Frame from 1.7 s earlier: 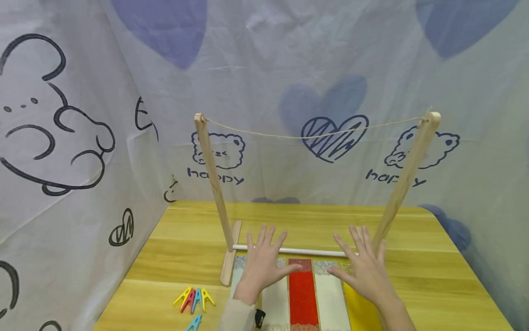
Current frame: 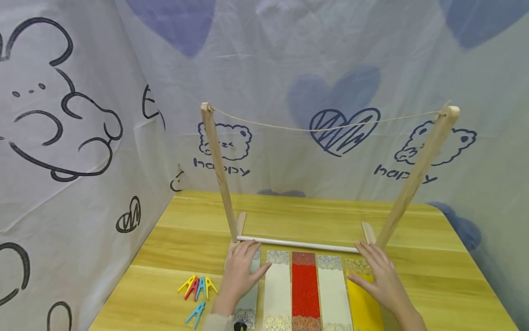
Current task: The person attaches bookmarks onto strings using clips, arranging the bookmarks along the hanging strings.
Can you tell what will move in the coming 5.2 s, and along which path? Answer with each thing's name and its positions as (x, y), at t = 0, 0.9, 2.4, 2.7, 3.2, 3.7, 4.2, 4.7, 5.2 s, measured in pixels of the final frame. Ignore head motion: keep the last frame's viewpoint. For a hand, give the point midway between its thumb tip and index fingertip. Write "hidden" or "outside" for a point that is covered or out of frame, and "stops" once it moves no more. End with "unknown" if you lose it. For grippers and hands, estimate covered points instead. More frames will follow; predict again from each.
left hand: (265, 249) (238, 264) (212, 279) stops
right hand: (345, 254) (348, 262) (355, 270) stops

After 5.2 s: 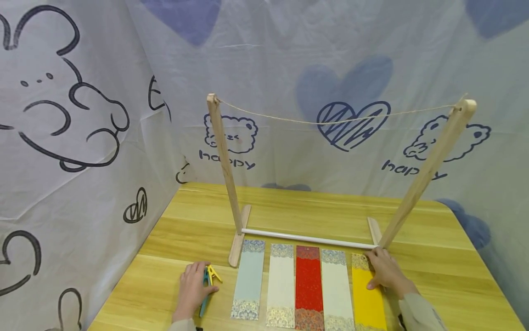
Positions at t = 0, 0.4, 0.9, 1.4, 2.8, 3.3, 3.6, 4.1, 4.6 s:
yellow bookmark with patterned ends: (368, 294) (368, 294) (369, 292) (368, 292) (371, 291) (370, 290) (371, 288) (372, 285) (371, 280)
yellow plastic clip: (212, 274) (212, 268) (212, 266) (212, 265) (216, 265) (217, 266) (221, 268) (222, 266) (230, 263)
left hand: (216, 270) (216, 264) (215, 261) (215, 260) (216, 256) (218, 259) (222, 260) (227, 260) (230, 257)
right hand: (358, 264) (357, 264) (359, 261) (359, 259) (365, 257) (366, 254) (368, 252) (368, 248) (370, 244)

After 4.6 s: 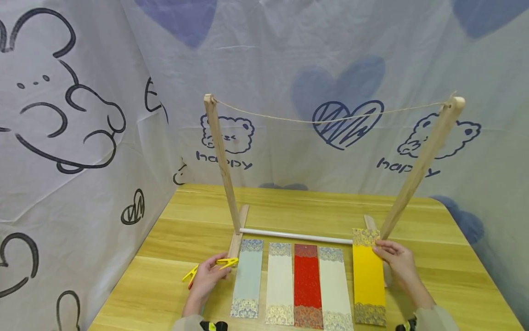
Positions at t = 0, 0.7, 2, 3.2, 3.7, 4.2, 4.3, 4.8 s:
yellow bookmark with patterned ends: (369, 276) (368, 266) (367, 243) (372, 222) (373, 219) (377, 215) stops
yellow plastic clip: (228, 263) (239, 254) (263, 241) (275, 228) (282, 218) (289, 210) (290, 209) (293, 201)
left hand: (229, 257) (238, 250) (260, 236) (271, 224) (278, 218) (281, 209) (281, 208) (283, 201)
right hand: (366, 241) (368, 232) (373, 214) (376, 193) (378, 190) (382, 187) stops

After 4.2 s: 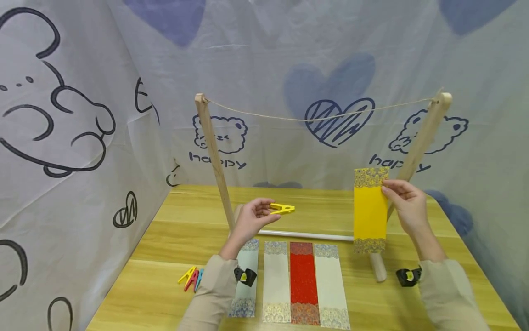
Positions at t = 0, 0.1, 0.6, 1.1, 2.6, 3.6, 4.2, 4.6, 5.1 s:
yellow bookmark with patterned ends: (370, 211) (370, 212) (371, 210) (371, 203) (374, 189) (378, 178) (387, 177) (387, 169) (391, 167)
yellow plastic clip: (283, 209) (284, 208) (287, 200) (292, 190) (315, 161) (335, 141) (346, 130) (357, 119) (370, 107)
left hand: (275, 208) (276, 206) (278, 199) (282, 189) (305, 162) (323, 142) (334, 132) (344, 121) (357, 109)
right hand: (374, 183) (374, 183) (376, 181) (374, 174) (380, 161) (389, 150) (395, 146) (399, 140) (406, 139)

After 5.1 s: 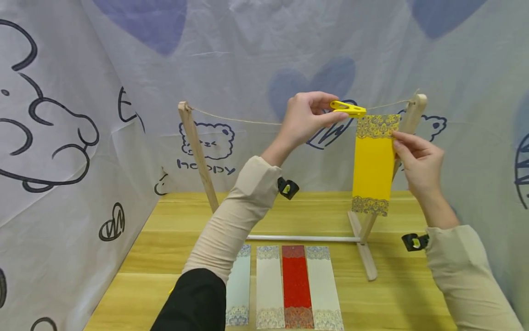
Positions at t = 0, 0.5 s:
yellow plastic clip: (350, 109) (358, 99)
left hand: (337, 112) (346, 102)

